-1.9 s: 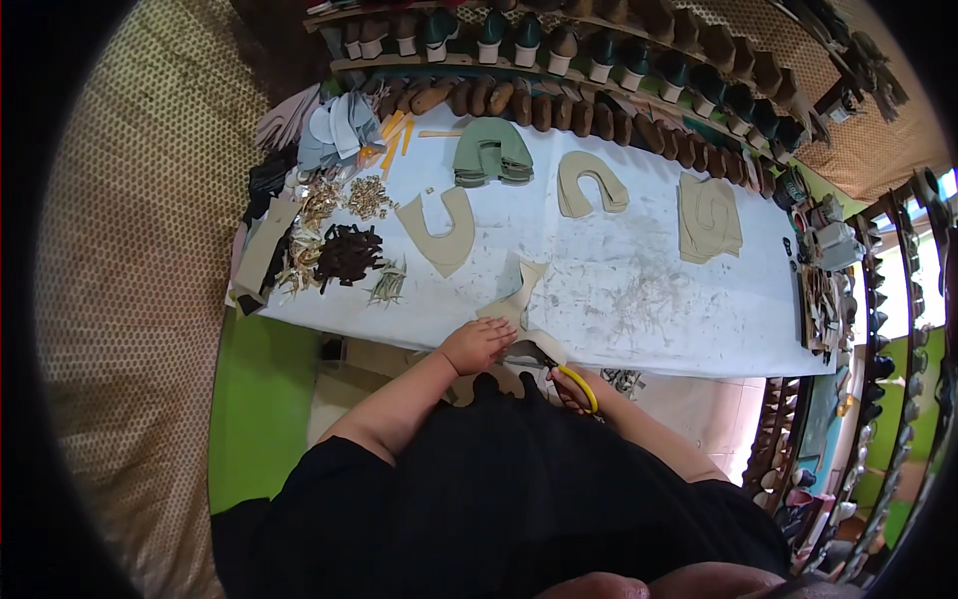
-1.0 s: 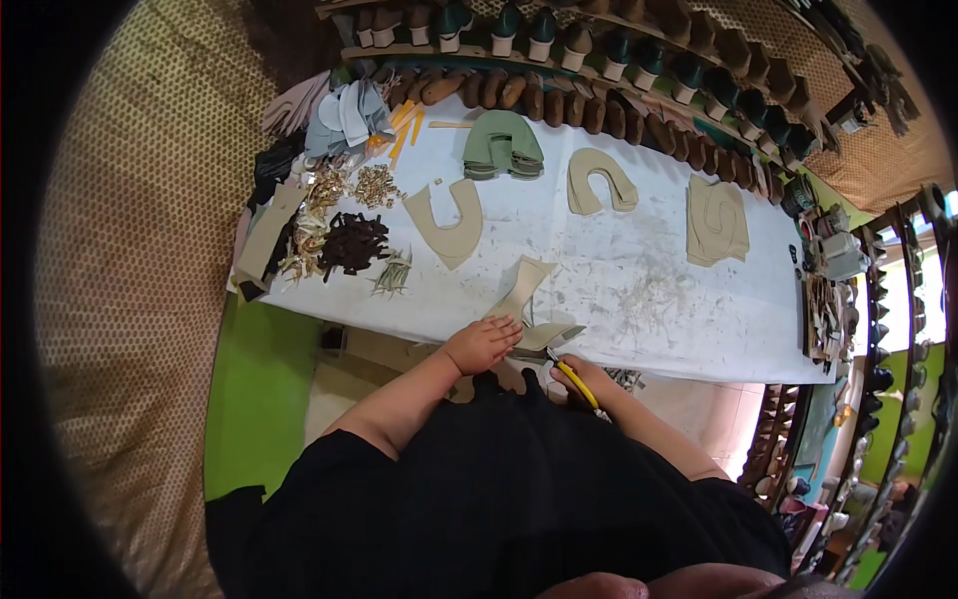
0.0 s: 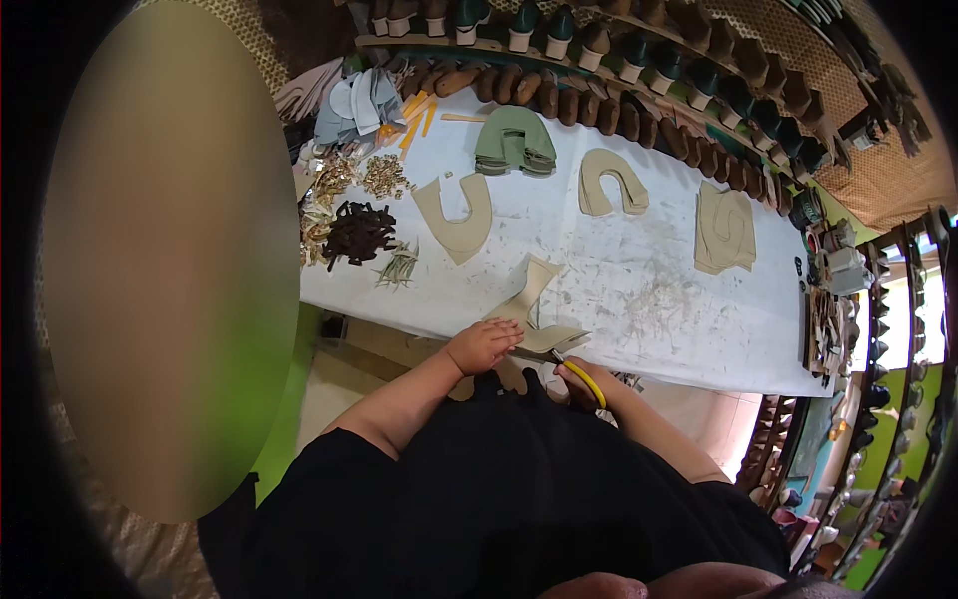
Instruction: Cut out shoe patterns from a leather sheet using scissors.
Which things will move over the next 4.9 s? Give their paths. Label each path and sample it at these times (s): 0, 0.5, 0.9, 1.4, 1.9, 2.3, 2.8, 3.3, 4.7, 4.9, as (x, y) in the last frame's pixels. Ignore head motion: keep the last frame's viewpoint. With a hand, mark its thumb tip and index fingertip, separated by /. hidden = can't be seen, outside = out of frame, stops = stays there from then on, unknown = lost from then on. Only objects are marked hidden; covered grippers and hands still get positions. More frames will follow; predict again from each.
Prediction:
yellow-handled scissors: (566, 364) (559, 366) (556, 368) (560, 366) (561, 364) (555, 371) (577, 305) (582, 298) (566, 366) (564, 366)
beige U-shaped leather piece: (533, 316) (529, 318) (529, 318) (530, 319) (529, 319) (530, 318) (538, 260) (552, 248) (542, 321) (541, 322)
left hand: (511, 349)/(522, 338) (508, 351)/(519, 339) (509, 352)/(518, 340) (508, 351)/(519, 341) (508, 351)/(518, 341) (509, 352)/(520, 340) (528, 276)/(536, 261) (530, 281)/(530, 264) (515, 349)/(526, 341) (515, 350)/(525, 341)
right hand: (558, 369)/(561, 378) (550, 369)/(560, 378) (546, 371)/(556, 378) (549, 369)/(556, 375) (550, 369)/(559, 365) (543, 374)/(556, 368) (559, 308)/(571, 307) (565, 304)/(576, 307) (554, 369)/(562, 375) (553, 369)/(563, 372)

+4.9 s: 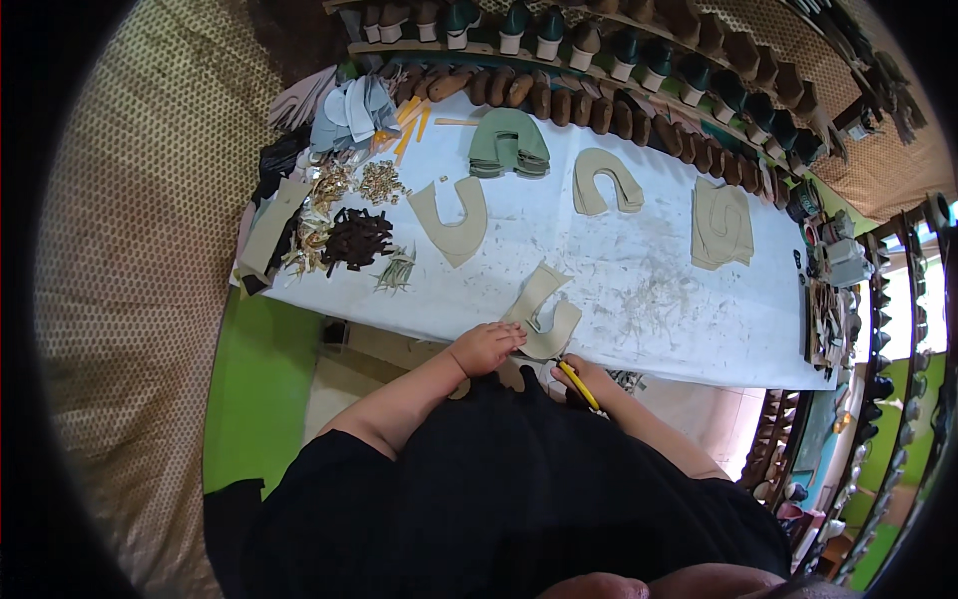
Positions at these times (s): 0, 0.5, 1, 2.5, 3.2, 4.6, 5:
yellow-handled scissors: (563, 365) (560, 370) (561, 367) (594, 315) (564, 360) stops
beige U-shaped leather piece: (539, 322) (540, 322) (541, 324) (560, 287) (542, 325) stops
left hand: (513, 350)/(523, 341) (513, 352)/(523, 342) (520, 360)/(534, 347) (529, 285)/(550, 271) (502, 346)/(522, 327) (526, 357)/(536, 332) (515, 343)/(528, 327)
right hand: (551, 369)/(562, 371) (548, 371)/(559, 370) (550, 368)/(560, 370) (583, 316)/(584, 329) (552, 361)/(562, 367) (553, 365)/(562, 374) (553, 365)/(562, 379)

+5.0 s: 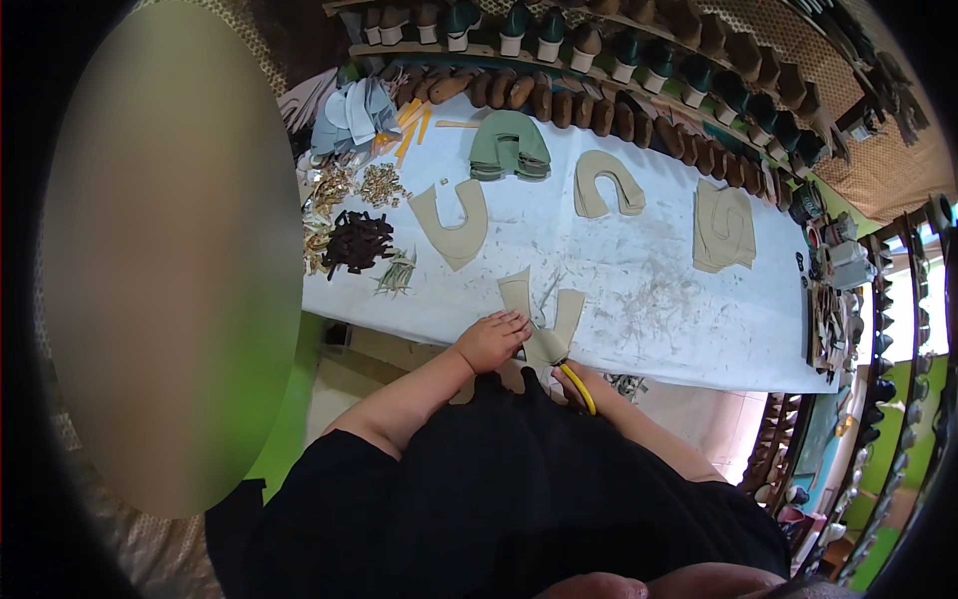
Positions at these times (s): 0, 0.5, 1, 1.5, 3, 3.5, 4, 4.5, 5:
right hand: (554, 369)/(563, 382) (546, 368)/(557, 376) (546, 372)/(556, 371) (546, 367)/(556, 373) (538, 367)/(548, 360) (540, 375)/(556, 374) (542, 371)/(552, 375) (541, 372)/(551, 365) (540, 372)/(547, 378)

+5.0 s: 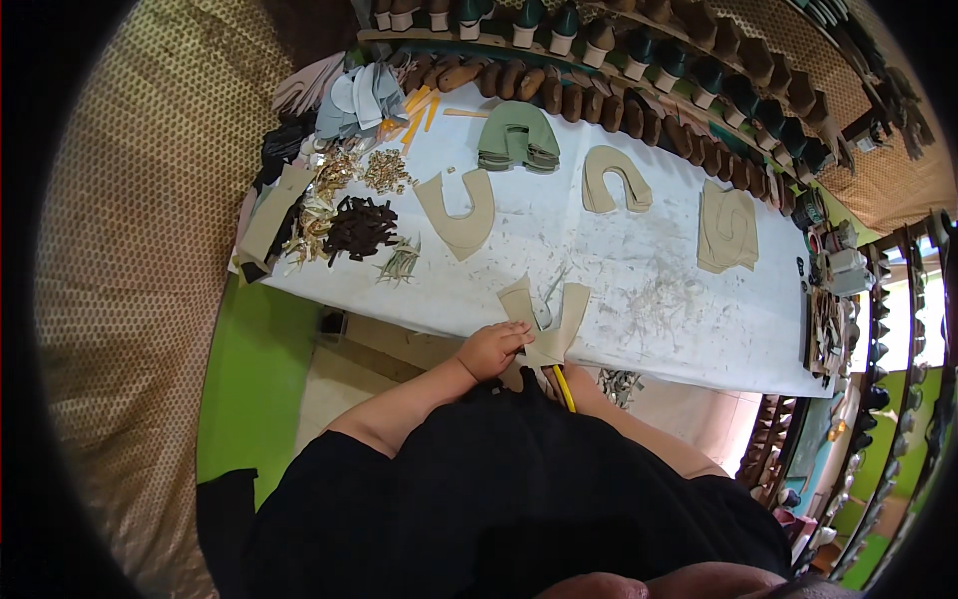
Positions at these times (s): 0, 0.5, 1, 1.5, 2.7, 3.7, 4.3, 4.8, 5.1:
yellow-handled scissors: (557, 371) (561, 371) (551, 377) (559, 377) (674, 351) (704, 327) stops
beige U-shaped leather piece: (546, 334) (549, 335) hidden hidden (550, 327) (535, 313) (553, 262) (574, 194) (561, 275)
left hand: (516, 348)/(531, 338) (529, 318)/(522, 277) unknown
right hand: (543, 366)/(548, 372) (542, 376)/(558, 372) (550, 374)/(547, 383) (548, 373)/(551, 378) (668, 362)/(685, 369) (707, 344)/(718, 335) stops

